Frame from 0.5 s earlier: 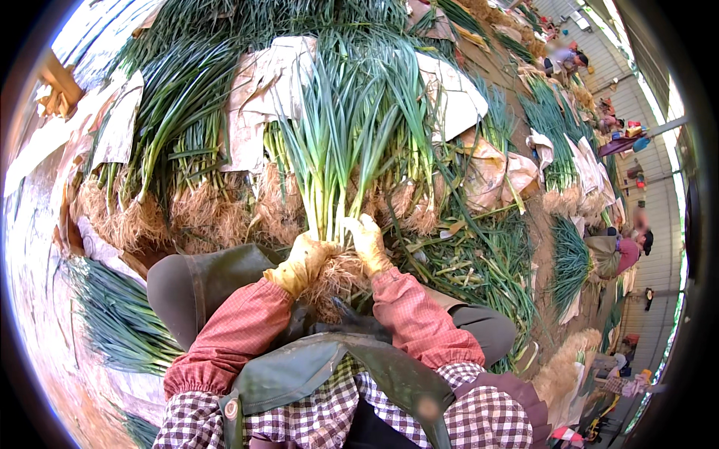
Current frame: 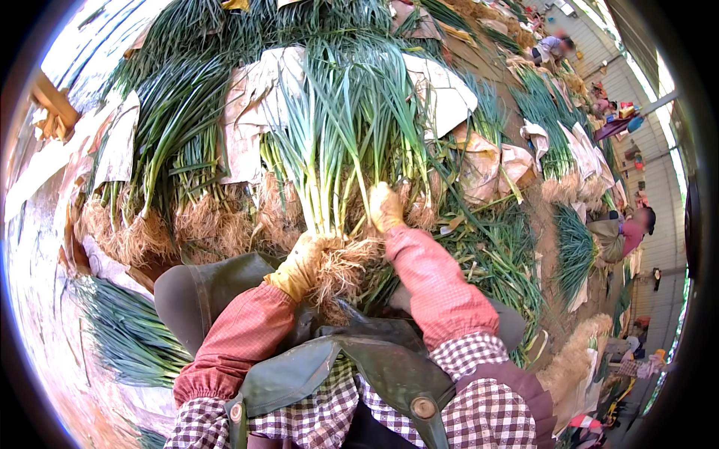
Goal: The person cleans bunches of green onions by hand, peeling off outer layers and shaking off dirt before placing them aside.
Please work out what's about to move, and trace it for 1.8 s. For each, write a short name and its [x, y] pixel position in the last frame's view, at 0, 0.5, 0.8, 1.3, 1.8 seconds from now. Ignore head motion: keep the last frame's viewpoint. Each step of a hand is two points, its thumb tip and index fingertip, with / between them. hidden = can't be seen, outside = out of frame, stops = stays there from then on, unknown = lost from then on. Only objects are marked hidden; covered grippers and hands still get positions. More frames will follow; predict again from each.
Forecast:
left hand: [339, 245]/[344, 240] [328, 243]/[336, 242] stops
right hand: [371, 187]/[368, 195] [422, 165]/[434, 162] [337, 218]/[331, 215] [357, 275]/[360, 275] [358, 207]/[344, 213]

